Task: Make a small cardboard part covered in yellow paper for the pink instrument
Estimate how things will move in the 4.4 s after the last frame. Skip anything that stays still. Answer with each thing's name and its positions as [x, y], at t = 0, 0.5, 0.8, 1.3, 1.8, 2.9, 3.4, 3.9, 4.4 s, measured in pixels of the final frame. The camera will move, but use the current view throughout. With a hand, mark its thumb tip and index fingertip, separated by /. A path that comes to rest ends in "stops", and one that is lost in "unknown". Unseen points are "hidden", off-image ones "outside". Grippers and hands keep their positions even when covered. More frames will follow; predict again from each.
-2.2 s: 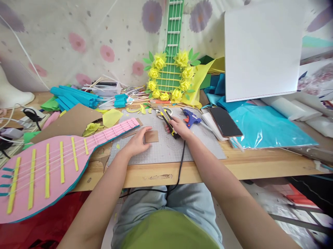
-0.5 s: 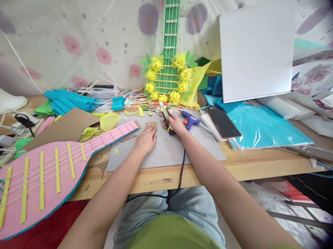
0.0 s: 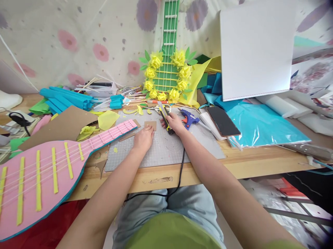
black and yellow utility knife: [165, 118] [162, 123] [162, 123] [162, 123] [162, 123] [162, 123] [163, 129] [161, 134] [160, 135]
left hand: [153, 132]/[155, 129] [152, 131]/[155, 129] [151, 130]/[154, 128] [141, 133]/[139, 110] [144, 129]/[145, 114] [146, 128]/[148, 116] [151, 127]/[153, 125] stops
right hand: [165, 118]/[163, 117] [161, 119]/[161, 118] [161, 119]/[161, 118] [162, 120]/[161, 118] [161, 119]/[160, 118] [160, 119]/[159, 118] [162, 127]/[161, 116] [160, 131]/[158, 120] [157, 132]/[157, 122]

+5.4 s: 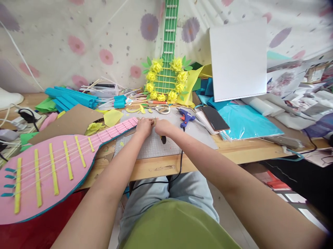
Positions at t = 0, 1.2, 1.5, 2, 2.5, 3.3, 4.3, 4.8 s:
black and yellow utility knife: hidden [163, 140] [163, 142] [164, 141] [161, 130] [160, 132] [162, 135] [163, 139]

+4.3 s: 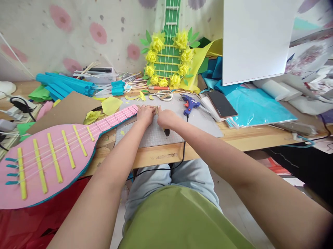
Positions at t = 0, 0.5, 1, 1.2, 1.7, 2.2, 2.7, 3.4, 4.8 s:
black and yellow utility knife: [164, 123] [165, 128] [168, 129] [175, 111] [163, 99] [166, 98] [166, 98] [165, 100] [162, 108]
small brown cardboard piece: [155, 110] [155, 110] [155, 109] [154, 110] [153, 107] [156, 107] [158, 107] [151, 109] [150, 105]
left hand: [156, 112]/[157, 114] [154, 113]/[155, 115] [154, 113]/[155, 114] [156, 115]/[154, 113] [157, 113]/[152, 100] [159, 114]/[153, 99] [160, 115]/[153, 99] [155, 114]/[150, 102] [154, 110]/[152, 104]
right hand: [161, 119]/[159, 109] [162, 124]/[160, 114] [165, 126]/[163, 117] [172, 109]/[171, 97] [162, 102]/[167, 94] [159, 99]/[162, 105] [159, 99]/[159, 105] [162, 102]/[164, 96] [163, 112]/[160, 108]

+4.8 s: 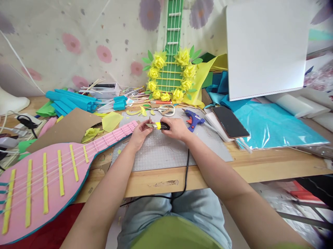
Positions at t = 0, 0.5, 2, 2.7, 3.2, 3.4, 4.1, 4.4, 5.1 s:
black and yellow utility knife: [163, 126] [164, 126] [168, 125] [168, 123] [167, 126] [166, 126] [168, 124] [168, 124] [168, 115]
small brown cardboard piece: [150, 123] [150, 123] [153, 125] [156, 125] [154, 124] [154, 124] [156, 125] [156, 126] [154, 128]
left hand: [154, 128]/[153, 121] [154, 129]/[153, 121] [157, 131]/[154, 121] [158, 133]/[157, 122] [157, 132]/[155, 120] [157, 133]/[156, 120] stops
right hand: [164, 129]/[161, 125] [164, 130]/[162, 127] [166, 127]/[166, 126] [167, 125]/[166, 125] [166, 128]/[165, 127] [165, 128]/[164, 128] [166, 127]/[165, 126] [167, 126]/[166, 126] [169, 120]/[169, 112]

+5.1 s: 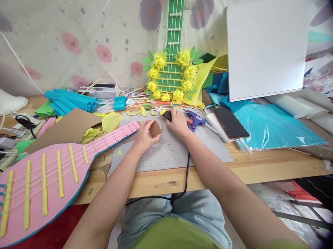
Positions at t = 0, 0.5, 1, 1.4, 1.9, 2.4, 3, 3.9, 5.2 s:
black and yellow utility knife: [169, 116] [175, 120] stops
small brown cardboard piece: [155, 129] [155, 129] [157, 129] [155, 127] [150, 121] [144, 123] [146, 122] [146, 119] [142, 121]
left hand: [159, 135]/[155, 120] [159, 136]/[151, 114] [159, 136]/[154, 115] [158, 133]/[151, 114] [138, 131]/[130, 116] [137, 131]/[131, 122] [138, 131]/[133, 123] stops
right hand: [169, 120]/[169, 112] [160, 120]/[162, 123] [158, 122]/[160, 123] [161, 119]/[163, 125] [155, 121]/[155, 122] [148, 121]/[149, 126] [148, 117]/[148, 119] [147, 113]/[148, 116] [142, 118]/[144, 119]

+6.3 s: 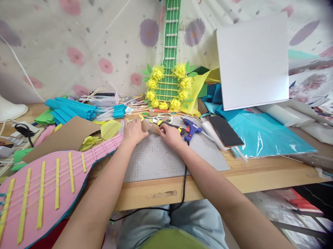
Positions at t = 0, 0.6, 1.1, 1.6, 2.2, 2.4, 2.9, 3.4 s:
small brown cardboard piece: [157, 129] [160, 136] [158, 144] [159, 142] [158, 139] stops
small brown cardboard piece: [146, 125] [157, 128] stops
narrow yellow paper strip: [132, 120] [132, 120] [135, 120] [136, 113] [147, 126] [150, 131] stops
left hand: [147, 131]/[141, 120] [161, 133]/[153, 125] [132, 125]/[134, 119] [141, 121]/[140, 121] [153, 133]/[153, 128] [155, 133]/[156, 129] stops
right hand: [161, 130]/[160, 130] [158, 136]/[157, 128] [158, 136]/[157, 138] [160, 133]/[159, 136] [160, 133]/[159, 133] stops

